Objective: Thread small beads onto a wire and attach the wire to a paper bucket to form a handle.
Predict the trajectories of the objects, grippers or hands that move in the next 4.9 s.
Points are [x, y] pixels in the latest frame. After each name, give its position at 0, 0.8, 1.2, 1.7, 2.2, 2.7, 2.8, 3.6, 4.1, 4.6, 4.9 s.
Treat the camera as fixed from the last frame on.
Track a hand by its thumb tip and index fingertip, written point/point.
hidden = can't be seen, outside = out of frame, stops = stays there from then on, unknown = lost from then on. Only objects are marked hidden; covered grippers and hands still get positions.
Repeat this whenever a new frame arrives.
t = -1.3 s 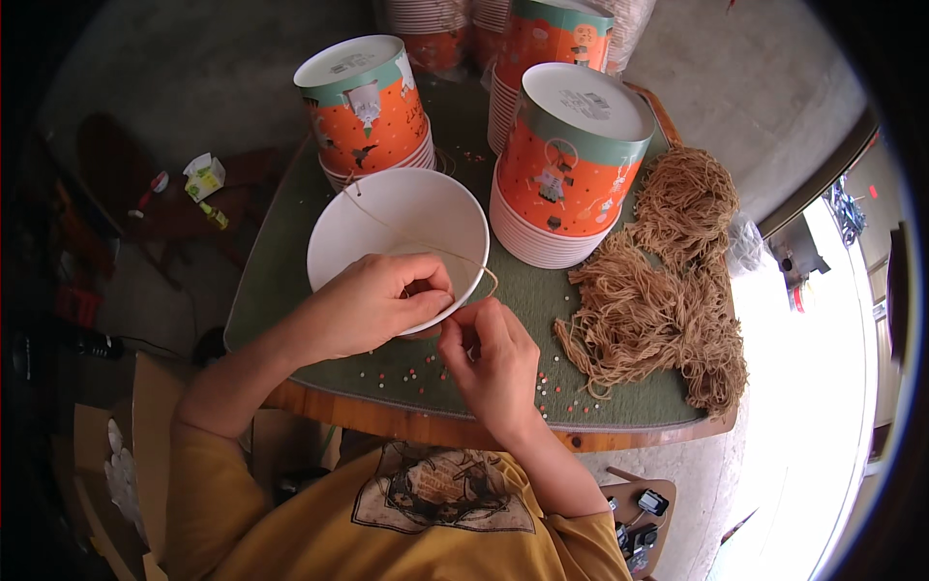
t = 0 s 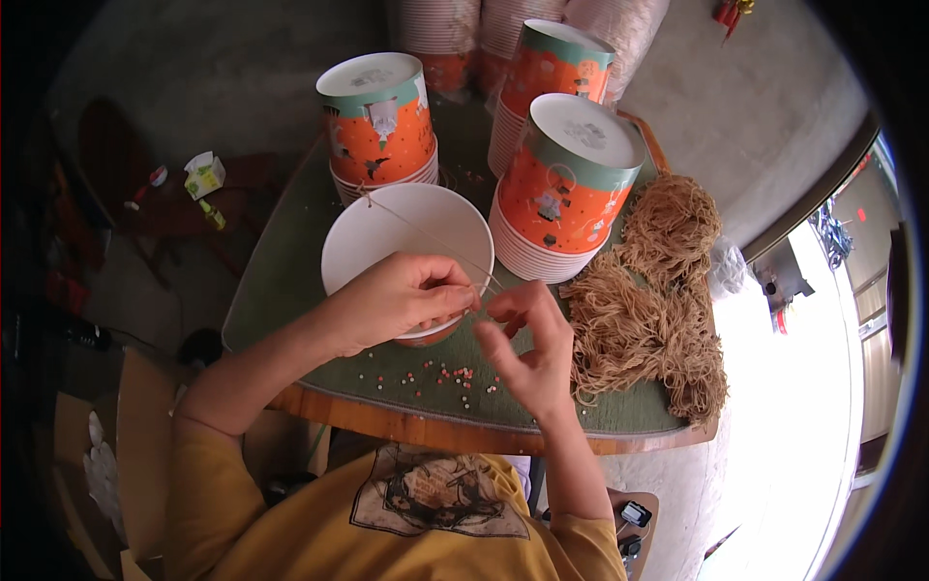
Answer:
thin tan twine string: [467, 263] [468, 297] [465, 299] [464, 301] [464, 311] [461, 306] [460, 307] [459, 306] [461, 310] [465, 317] [459, 320]
left hand: [471, 295]/[470, 310] [466, 303]/[472, 302] [458, 311]/[471, 294] [453, 314]/[476, 296] [446, 319]/[454, 309] [441, 320]/[444, 310] [444, 324]/[445, 311] [460, 321]/[454, 295] [457, 325]/[466, 305] [451, 315]/[466, 302] [449, 310]/[460, 301]
right hand: [481, 319]/[495, 302] [474, 333]/[474, 318] [469, 325]/[485, 313] [467, 325]/[484, 322] [464, 330]/[475, 328] [452, 336]/[466, 335] [456, 334]/[470, 333] [468, 330]/[480, 322] [474, 326]/[481, 321] [475, 335]/[479, 337] [462, 350]/[470, 351]

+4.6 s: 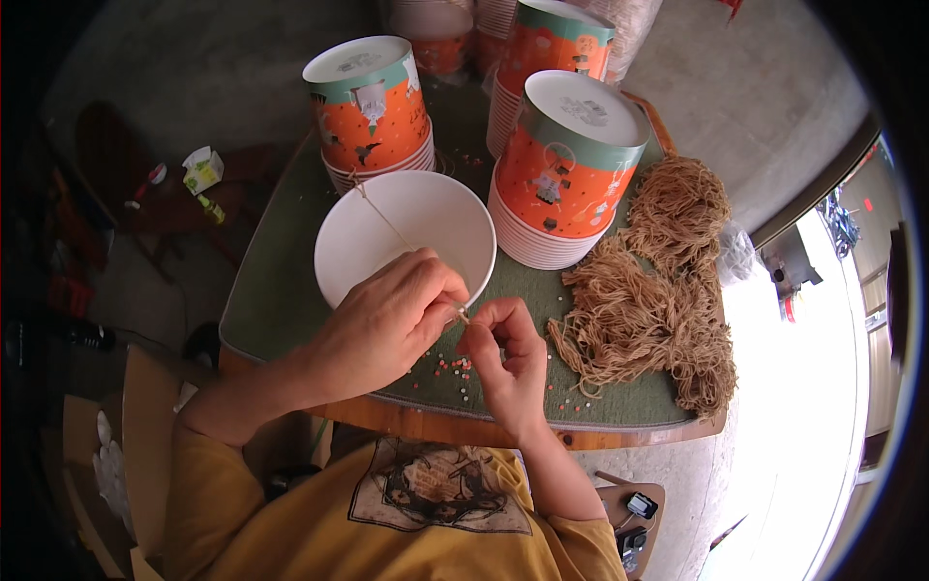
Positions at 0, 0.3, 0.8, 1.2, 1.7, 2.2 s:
orange and green paper bucket with white inside: [405, 244] [405, 246] [405, 253] [409, 251] [464, 239] [401, 208]
thin tan twine string: [457, 306] [451, 310] [446, 318] [438, 323] [459, 323] [497, 132]
left hand: [442, 306]/[457, 291] [440, 300]/[449, 291] [429, 369]/[435, 356] [427, 333]/[440, 339] [412, 298]/[423, 304] [324, 257]/[302, 207]
right hand: [470, 325]/[474, 327] [457, 341]/[465, 342] [450, 380]/[456, 368] [436, 394]/[436, 390] [423, 403]/[419, 392] [519, 195]/[515, 196]

